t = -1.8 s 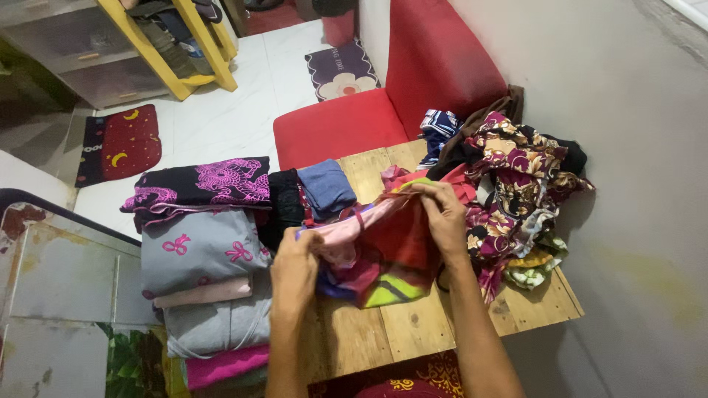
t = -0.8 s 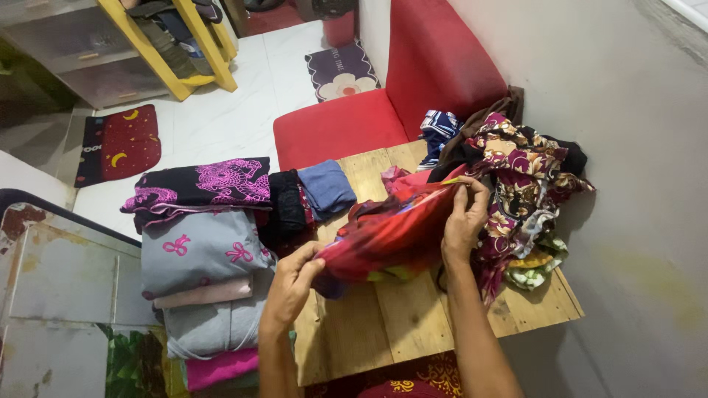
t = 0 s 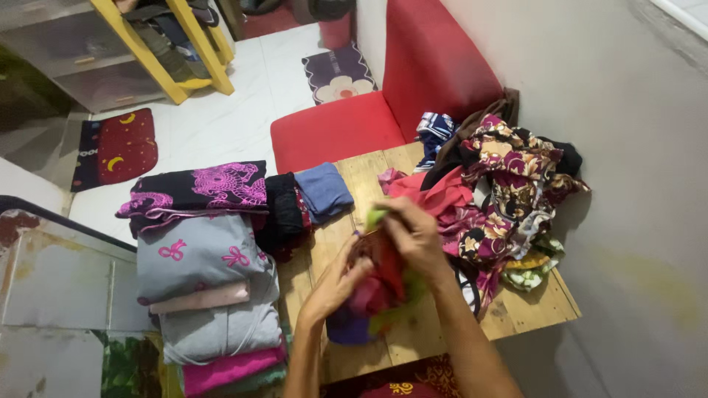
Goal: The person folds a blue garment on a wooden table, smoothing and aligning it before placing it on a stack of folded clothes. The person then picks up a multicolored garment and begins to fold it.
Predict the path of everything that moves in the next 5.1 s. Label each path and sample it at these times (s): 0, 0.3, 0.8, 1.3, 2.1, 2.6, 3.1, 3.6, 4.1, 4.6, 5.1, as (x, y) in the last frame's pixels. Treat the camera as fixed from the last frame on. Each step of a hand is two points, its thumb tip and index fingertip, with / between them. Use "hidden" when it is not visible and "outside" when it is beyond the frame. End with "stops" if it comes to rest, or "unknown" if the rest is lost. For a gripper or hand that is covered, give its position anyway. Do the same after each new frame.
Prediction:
multicolored red, green and purple garment: (376, 279) (371, 277) (360, 269) (362, 276) (375, 265) (383, 253) (365, 266) (353, 245) (347, 260) (354, 254) (354, 252)
left hand: (369, 260)/(360, 232) (361, 247)/(362, 235) (330, 239)/(339, 237) (349, 248)/(357, 248) (326, 245)/(334, 226) (341, 243)/(351, 226) (334, 258)/(342, 238) (311, 257)/(316, 236) (307, 257)/(312, 236) (323, 259)/(329, 241) (316, 254)/(322, 236)
right hand: (390, 218)/(381, 202) (362, 234)/(360, 213) (389, 228)/(377, 216) (384, 253)/(379, 246) (410, 212)/(431, 232) (416, 209)/(415, 213) (411, 214)/(414, 226) (440, 189)/(423, 184) (403, 209)/(405, 207) (412, 220)/(424, 199) (417, 209)/(434, 185)

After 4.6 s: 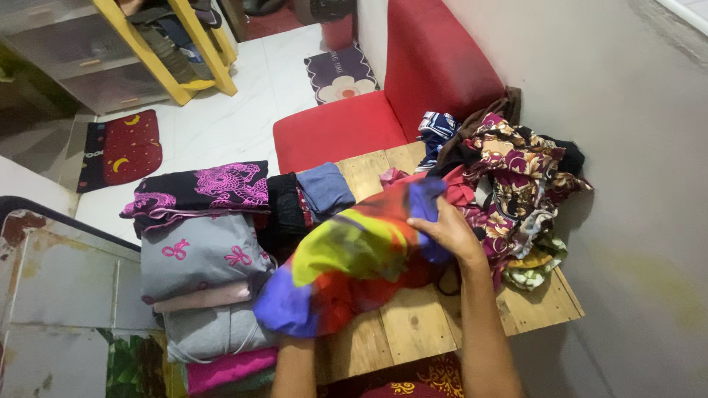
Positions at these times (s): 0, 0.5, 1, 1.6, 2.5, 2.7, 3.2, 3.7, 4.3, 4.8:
multicolored red, green and purple garment: (354, 254) (354, 252) (348, 261) (383, 235) (378, 237) (361, 248) (354, 231) (356, 235) (374, 239) (381, 258)
left hand: (323, 259)/(329, 241) (316, 254)/(322, 237) (335, 249)/(347, 234) (312, 215)/(331, 212) (318, 235)/(314, 228) (289, 233)/(291, 224) (250, 236)/(248, 222) (260, 234)/(267, 220) (295, 251)/(307, 252) (312, 257)/(327, 259)
right hand: (412, 220)/(424, 199) (416, 209)/(433, 185) (381, 229)/(379, 225) (428, 194)/(426, 204) (415, 201)/(414, 206) (417, 201)/(410, 192) (431, 199)/(437, 176) (430, 216)/(424, 182) (458, 202)/(456, 190) (446, 233)/(441, 230)

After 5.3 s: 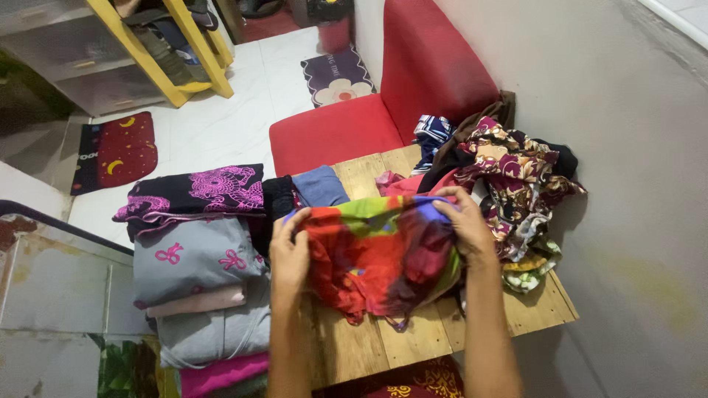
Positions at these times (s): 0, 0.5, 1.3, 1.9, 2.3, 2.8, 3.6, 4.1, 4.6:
multicolored red, green and purple garment: (376, 254) (379, 256) (367, 256) (358, 255) (355, 246) (355, 253) (368, 235) (369, 229) (380, 222)
left hand: (301, 232)/(307, 210) (362, 240)/(359, 209) (357, 239)/(354, 219) (319, 221)/(319, 200) (308, 220)/(310, 198) (315, 228)/(320, 205) (361, 233)/(359, 222) (343, 242)/(345, 206) (361, 248)/(350, 227)
right hand: (435, 202)/(438, 194) (392, 208)/(395, 200) (371, 239)/(370, 195) (385, 245)/(379, 230) (390, 219)/(385, 205) (381, 230)/(374, 212) (372, 216)/(388, 193) (370, 215)/(380, 183) (390, 205)/(403, 174)

